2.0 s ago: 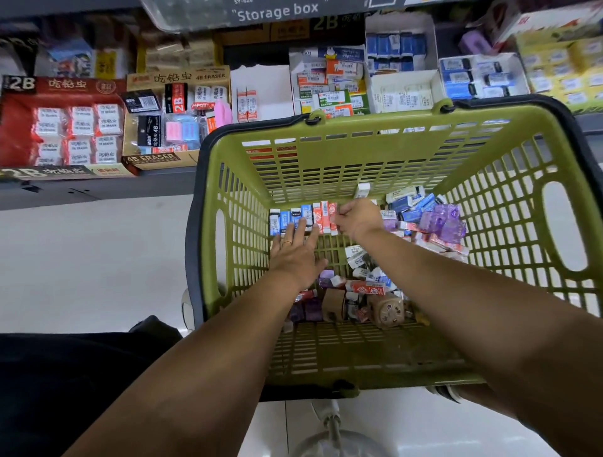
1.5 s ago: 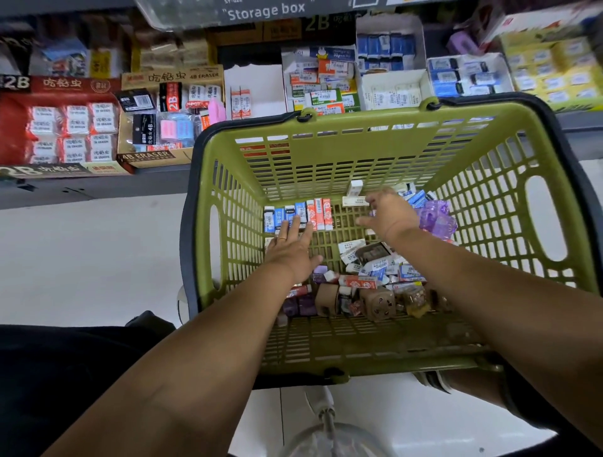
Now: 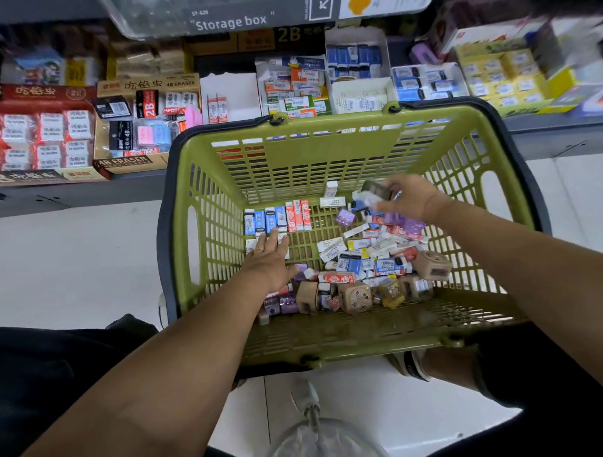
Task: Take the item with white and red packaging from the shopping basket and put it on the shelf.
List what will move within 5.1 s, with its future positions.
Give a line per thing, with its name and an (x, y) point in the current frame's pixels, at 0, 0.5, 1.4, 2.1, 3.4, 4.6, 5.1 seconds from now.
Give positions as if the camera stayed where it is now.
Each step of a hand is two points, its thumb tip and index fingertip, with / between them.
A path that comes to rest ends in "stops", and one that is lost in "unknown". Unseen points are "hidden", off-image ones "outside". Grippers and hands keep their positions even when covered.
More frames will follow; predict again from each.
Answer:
white eraser: hidden hidden (358, 238) (313, 237) (293, 249) hidden (282, 244)
white eraser with yellow end: hidden hidden hidden (273, 247) (279, 257) (287, 250) (296, 245)
left hand: (302, 265)/(284, 233) (303, 265)/(284, 233) (301, 262)/(285, 232) (267, 237)/(268, 239) (279, 246)/(274, 250) (277, 240)/(281, 249) (270, 263)/(264, 237)
right hand: (374, 208)/(380, 199) (366, 251)/(362, 234) (366, 253)/(367, 250) (310, 234)/(305, 229) (293, 243)/(299, 244) (287, 244)/(290, 238) (297, 239)/(301, 238)

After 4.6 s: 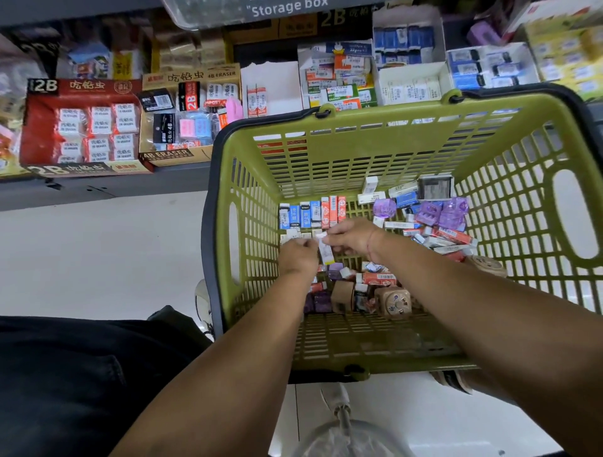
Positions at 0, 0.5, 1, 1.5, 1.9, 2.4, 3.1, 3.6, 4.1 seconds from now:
blue and white eraser: (411, 246) (411, 246) (411, 246) (411, 246) (407, 246) (402, 247) (291, 218) (296, 216) (296, 216)
left hand: (313, 237)/(316, 246) (305, 259)/(299, 233) (315, 267)/(318, 231) (305, 261)/(304, 242) (330, 264)/(324, 233) (329, 267)/(323, 236) (330, 266)/(320, 236) (358, 261)/(353, 246) (390, 281)/(368, 249)
right hand: (323, 241)/(326, 234) (332, 235)/(337, 235) (333, 238)/(340, 239) (330, 240)/(335, 241) (397, 254)/(388, 240) (402, 250)/(402, 238) (289, 214)/(291, 217) (387, 245)/(384, 238) (386, 275)/(370, 249)

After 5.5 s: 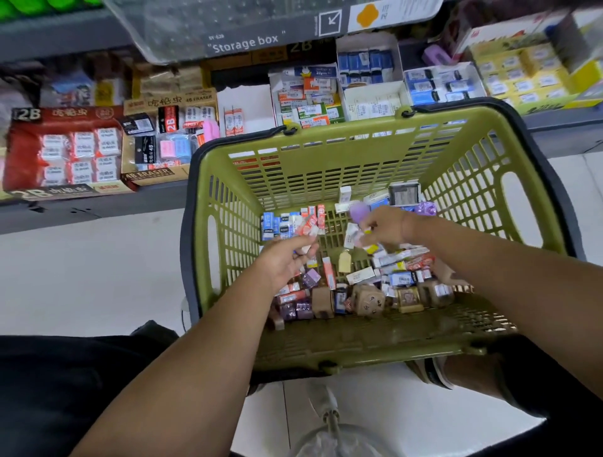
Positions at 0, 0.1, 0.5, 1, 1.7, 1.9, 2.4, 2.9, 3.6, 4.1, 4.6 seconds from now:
bunch of assorted erasers: (300, 236) (294, 234) (266, 239) (266, 247) (275, 271) (276, 262) (274, 257) (275, 255) (278, 252) (281, 250) (275, 250)
white eraser with yellow end: (352, 235) (345, 219) (315, 222) (287, 223) (308, 249) (325, 250) (320, 259) stops
white eraser with yellow end: hidden (355, 241) (322, 244) (309, 242) (333, 259) hidden hidden hidden (341, 239) (330, 237) (349, 241)
red and white eraser: (329, 272) (329, 272) (329, 272) (329, 272) (329, 272) (329, 272) (329, 272) (338, 279) (328, 230) (323, 220) (320, 216)
left hand: (317, 240)/(304, 235) (309, 235)/(298, 233) (288, 240)/(284, 242) (288, 242)/(284, 245) (291, 259)/(290, 260) (292, 256)/(292, 259) (292, 252)/(291, 256) (293, 250)/(292, 253) (297, 247)/(295, 250) (300, 245)/(299, 249) (293, 245)/(294, 250)
right hand: (354, 243)/(365, 241) (336, 226)/(356, 228) (305, 224)/(316, 228) (284, 224)/(295, 227) (307, 250)/(317, 246) (326, 249)/(337, 246) (322, 260)/(343, 261) (347, 269)/(356, 264) (330, 217)/(341, 228) (329, 213)/(333, 228) (324, 226)/(323, 224)

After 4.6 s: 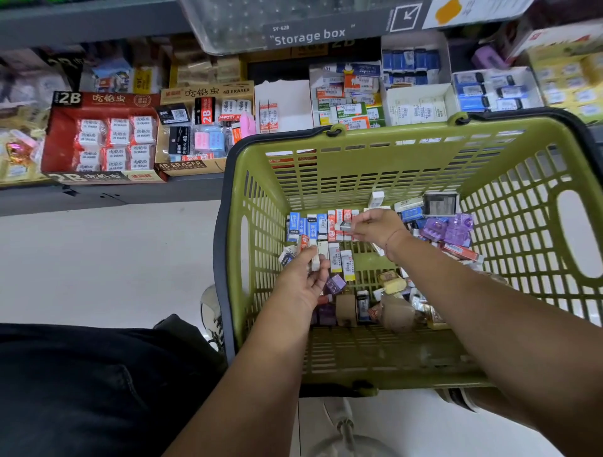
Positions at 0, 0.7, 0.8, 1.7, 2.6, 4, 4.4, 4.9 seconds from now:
bunch of assorted erasers: (302, 253) (299, 255) (301, 254) (304, 253) (281, 232) (301, 251) (307, 244) (289, 249)
white eraser with yellow end: (379, 249) (359, 283) (359, 281) (359, 261) stops
left hand: (321, 248)/(323, 254) (317, 250)/(320, 255) (319, 250)/(321, 256) (327, 250)/(322, 253) (306, 231)/(302, 233) (313, 250)/(315, 254) (324, 246)/(313, 252) (307, 242)/(311, 261)
right hand: (352, 231)/(352, 228) (354, 289)/(356, 274) (353, 289)/(358, 278) (352, 286)/(360, 254) (328, 242)/(336, 242) (353, 221)/(356, 216) (343, 211)/(347, 208) (336, 238)/(338, 235)

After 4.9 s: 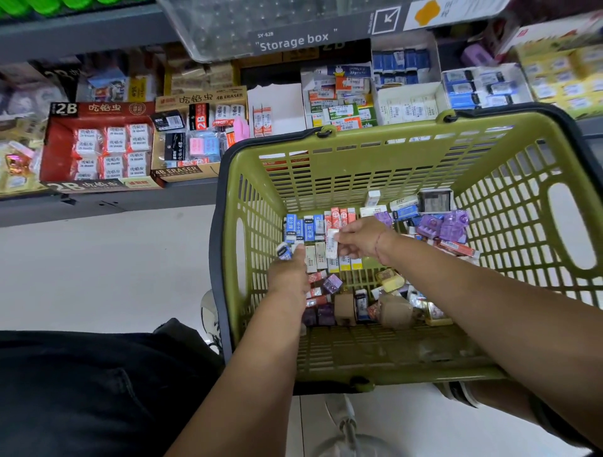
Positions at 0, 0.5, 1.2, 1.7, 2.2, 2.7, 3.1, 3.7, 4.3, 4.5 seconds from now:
bunch of assorted erasers: (285, 251) (282, 222) hidden hidden hidden hidden hidden hidden hidden hidden
white eraser: (332, 243) (313, 257) (321, 256) (321, 256) (321, 256) (321, 256) (321, 256) hidden hidden hidden
bunch of red and white erasers: (318, 290) (318, 290) (318, 290) (318, 290) (318, 290) (322, 292) (322, 291) (310, 264) (303, 240) (310, 247)
small clear item with yellow end: hidden hidden hidden hidden hidden hidden hidden (318, 283) (330, 266) (416, 256)
left hand: (304, 243)/(308, 262) (282, 226)/(277, 221) (296, 260)/(300, 258) (316, 267)/(316, 264) (321, 306)/(305, 270) (319, 321)/(309, 290) (328, 322)/(323, 302) (332, 262)/(331, 266) (327, 235)/(331, 237) (329, 245)/(330, 245)
right hand: (333, 239)/(335, 235) (316, 252)/(318, 255) (317, 219)/(319, 218) (315, 228)/(315, 225) (350, 283)/(344, 275) (346, 279)/(344, 273) (354, 286)/(338, 274) (329, 294)/(328, 289) (330, 258)/(329, 245) (422, 247)/(415, 243)

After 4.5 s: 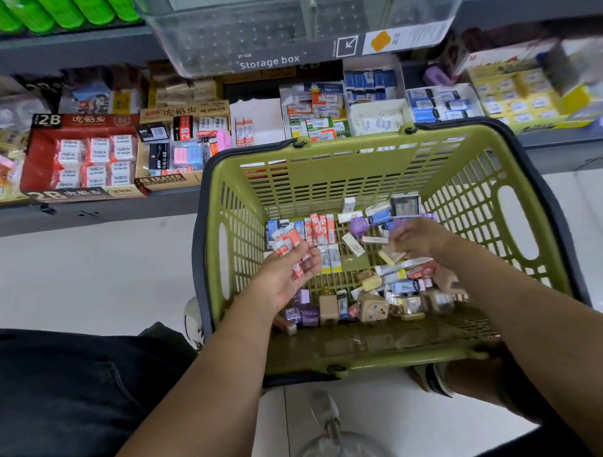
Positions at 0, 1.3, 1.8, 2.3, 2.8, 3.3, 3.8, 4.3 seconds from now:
bunch of red and white erasers: (291, 250) (293, 248) (294, 248) (299, 247) (301, 233) (297, 225) (306, 225) (310, 225)
left hand: (309, 246)/(310, 247) (306, 244)/(303, 252) (302, 246)/(305, 248) (312, 240)/(314, 248) (301, 232)/(301, 231) (303, 228)/(298, 224) (305, 231)/(302, 218) (314, 230)/(311, 220)
right hand: (395, 247)/(389, 243) (335, 216)/(338, 215) (326, 223)/(328, 231) (329, 226)/(330, 224) (335, 219)/(332, 223) (341, 222)/(343, 228) (340, 223)/(339, 221) (341, 226)/(336, 219)

